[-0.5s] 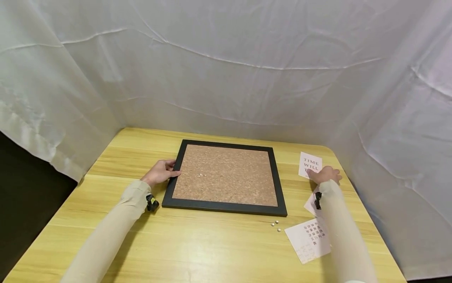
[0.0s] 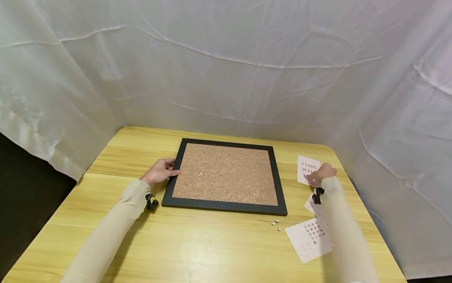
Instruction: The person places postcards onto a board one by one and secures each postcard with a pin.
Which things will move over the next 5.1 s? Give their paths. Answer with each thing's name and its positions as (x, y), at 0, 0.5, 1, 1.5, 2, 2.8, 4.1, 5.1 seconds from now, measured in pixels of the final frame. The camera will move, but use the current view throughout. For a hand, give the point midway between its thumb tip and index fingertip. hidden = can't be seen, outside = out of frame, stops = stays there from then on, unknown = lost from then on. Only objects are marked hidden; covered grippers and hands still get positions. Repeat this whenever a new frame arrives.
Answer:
postcard with large red Chinese calligraphy: (319, 204) (319, 204) (321, 204) (323, 206) (323, 207) (325, 207) (328, 208) (330, 211)
postcard with rows of small Chinese characters: (313, 239) (313, 239) (313, 239) (313, 239) (313, 239) (313, 239) (321, 249) (321, 249)

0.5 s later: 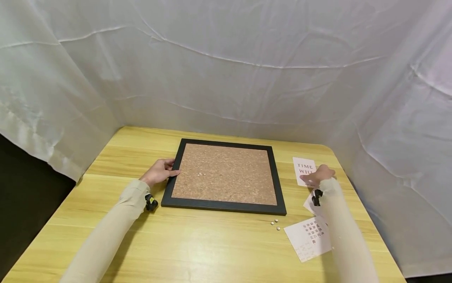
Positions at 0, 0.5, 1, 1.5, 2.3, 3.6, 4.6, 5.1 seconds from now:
postcard with large red Chinese calligraphy: (319, 203) (320, 204) (322, 205) (322, 206) (323, 206) (327, 208) stops
postcard with rows of small Chinese characters: (311, 238) (311, 238) (311, 238) (311, 238) (312, 238) (320, 248) stops

